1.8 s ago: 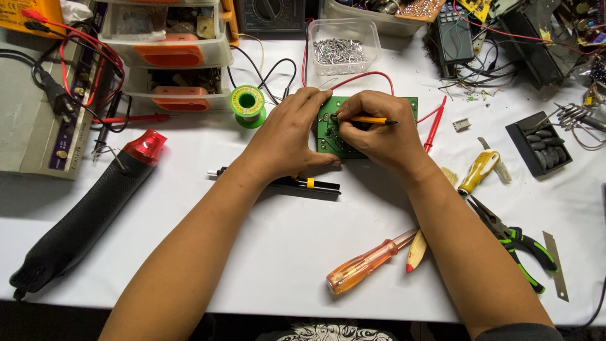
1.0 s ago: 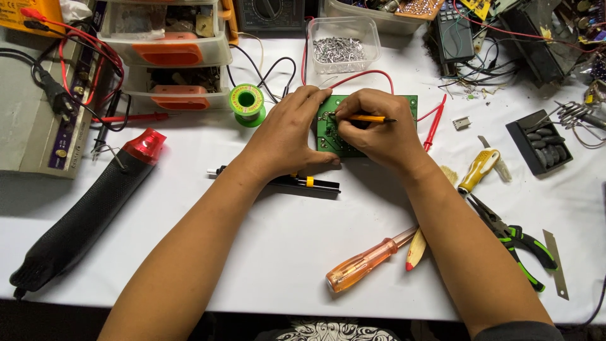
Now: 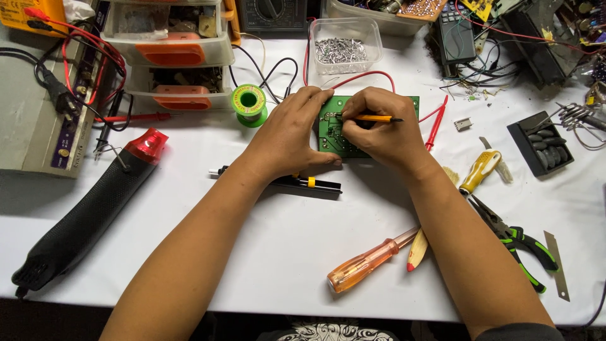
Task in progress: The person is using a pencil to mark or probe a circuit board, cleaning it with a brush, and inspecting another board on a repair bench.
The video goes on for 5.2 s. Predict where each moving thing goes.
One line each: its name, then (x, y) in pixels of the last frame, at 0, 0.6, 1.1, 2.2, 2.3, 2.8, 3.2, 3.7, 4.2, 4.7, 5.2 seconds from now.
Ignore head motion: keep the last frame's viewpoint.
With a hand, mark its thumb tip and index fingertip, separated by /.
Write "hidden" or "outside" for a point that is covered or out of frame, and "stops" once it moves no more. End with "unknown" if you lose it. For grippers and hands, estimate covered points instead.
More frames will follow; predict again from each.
thin orange pencil-like tool: (373, 118) (371, 118) (365, 120) (394, 194) stops
wooden brush with red tip: (423, 237) (423, 237) (423, 237) (423, 237) (423, 237) (447, 218) (428, 134) (377, 104) (369, 112) (394, 94) (368, 115)
left hand: (334, 159)/(334, 90) (333, 159)/(333, 90) (333, 160)/(334, 89) (339, 161)/(336, 81) (340, 162)/(337, 79) (341, 162)/(330, 71) (342, 165)/(323, 63) (333, 161)/(323, 66) (335, 163)/(327, 66) stops
right hand: (346, 118)/(347, 116) (345, 120)/(346, 119) (342, 118)/(341, 116) (382, 203)/(383, 198) (394, 201)/(392, 188) (457, 210)/(445, 197) (381, 148)/(393, 121) (339, 114)/(346, 95) (347, 121)/(349, 108) (359, 100)/(371, 97) (333, 128)/(345, 121)

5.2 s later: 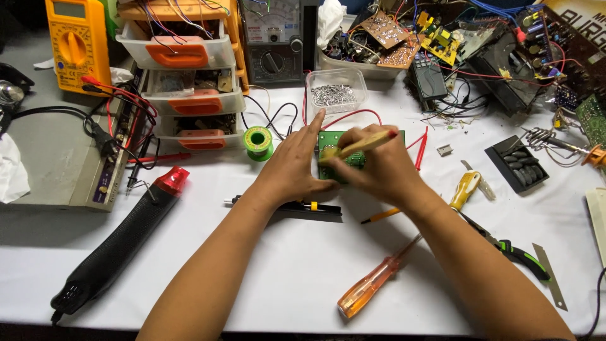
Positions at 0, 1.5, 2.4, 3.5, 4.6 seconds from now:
green circuit board: (361, 157) (361, 157) (361, 153) (373, 149) (364, 151)
wooden brush with red tip: (359, 146) (392, 139) (464, 124) (505, 152) (475, 163)
right hand: (330, 158)/(339, 152) (368, 141)/(374, 135) (419, 128)/(433, 123) (443, 146)/(458, 144) (450, 153)/(440, 151)

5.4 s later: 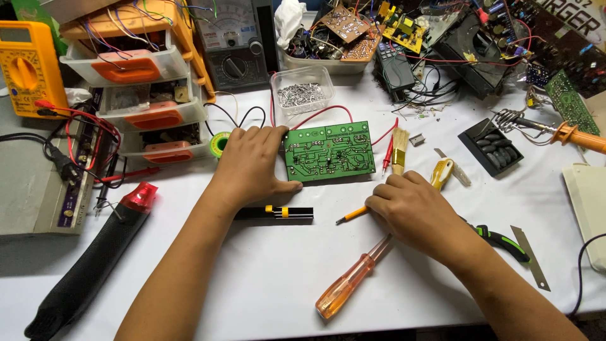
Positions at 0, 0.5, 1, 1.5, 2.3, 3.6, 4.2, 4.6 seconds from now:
thin orange pencil-like tool: (362, 211) (384, 108) (376, 113) (372, 120) (373, 134) (371, 136) (381, 141) (382, 145)
left hand: (298, 186)/(286, 129) (299, 188)/(286, 128) (320, 175)/(302, 127) (321, 180)/(298, 121) (316, 190)/(302, 122) stops
right hand: (379, 206)/(375, 206) (376, 121)/(374, 108) (365, 121)/(366, 113) (360, 132)/(358, 126) (353, 135)/(353, 132) (347, 135)/(349, 132) (356, 142)/(360, 136) (355, 142)/(362, 139)

